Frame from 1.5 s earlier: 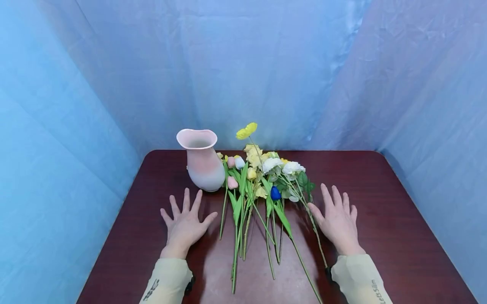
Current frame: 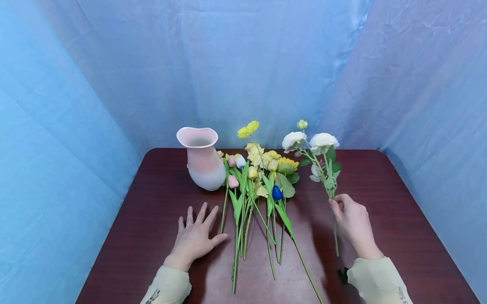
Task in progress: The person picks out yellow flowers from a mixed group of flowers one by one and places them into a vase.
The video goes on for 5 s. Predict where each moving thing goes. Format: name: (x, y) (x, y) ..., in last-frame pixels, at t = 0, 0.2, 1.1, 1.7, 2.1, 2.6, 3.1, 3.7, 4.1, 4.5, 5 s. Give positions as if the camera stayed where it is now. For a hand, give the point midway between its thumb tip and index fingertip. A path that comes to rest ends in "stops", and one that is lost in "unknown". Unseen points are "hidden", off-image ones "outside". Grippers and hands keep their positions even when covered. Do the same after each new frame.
white flower sprig: (321, 170) (334, 170) (345, 191) stops
blue tulip: (288, 224) (288, 224) (288, 224) (288, 224) (288, 224) (288, 224) (288, 224) (295, 216) (327, 206) (337, 207) (332, 209)
right hand: (334, 201) (342, 201) (349, 215) (349, 219) (352, 210) (332, 204) (298, 232) (305, 233) (330, 219) (340, 223) (337, 212)

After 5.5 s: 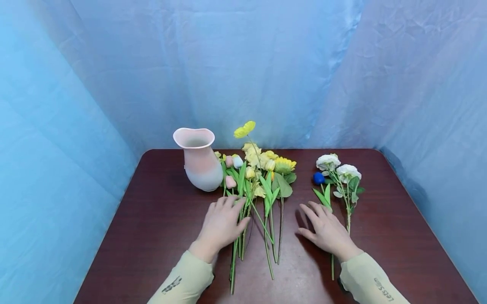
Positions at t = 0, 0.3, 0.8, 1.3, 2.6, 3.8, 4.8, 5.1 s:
pale yellow tulip: (269, 194) (269, 194) (271, 195) (278, 190) (267, 144) (199, 116) (203, 134) (202, 134)
left hand: (248, 207) (270, 214) (282, 221) (277, 212) (230, 150) (200, 137) (202, 144) (232, 162)
right hand: (301, 217) (298, 226) unknown

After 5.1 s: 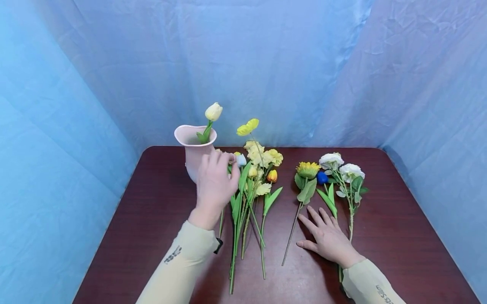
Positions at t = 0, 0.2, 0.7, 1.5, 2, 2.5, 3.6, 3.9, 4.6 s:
orange-yellow tulip: (266, 204) (266, 204) (266, 204) (270, 200) (288, 190) (309, 175) (267, 136) (248, 128) (217, 120)
left hand: (235, 161) (249, 175) (269, 201) (265, 214) (277, 203) (289, 182) (240, 128) (230, 127) (211, 133)

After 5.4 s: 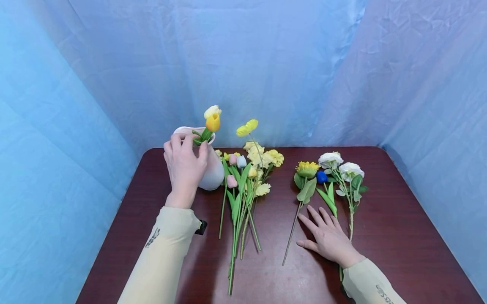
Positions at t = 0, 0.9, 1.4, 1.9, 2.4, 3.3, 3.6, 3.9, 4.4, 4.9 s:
sunflower: (305, 186) (305, 186) (305, 186) (304, 186) (300, 185) (297, 186) (296, 185) (299, 183) (324, 178) hidden
left hand: (203, 140) (255, 177) (284, 217) (295, 240) (277, 226) (275, 212) (273, 213) (276, 213) (278, 200) unknown

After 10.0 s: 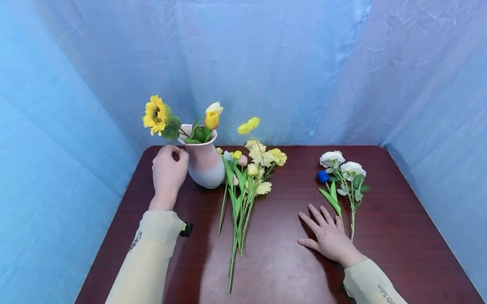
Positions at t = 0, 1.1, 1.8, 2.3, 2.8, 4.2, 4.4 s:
bunch of mixed flowers: (245, 183) (245, 183) (246, 183) (247, 184) (247, 182) (252, 179) (255, 179)
left hand: (184, 153) (244, 193) (253, 207) (251, 208) (248, 199) (253, 203) (258, 200)

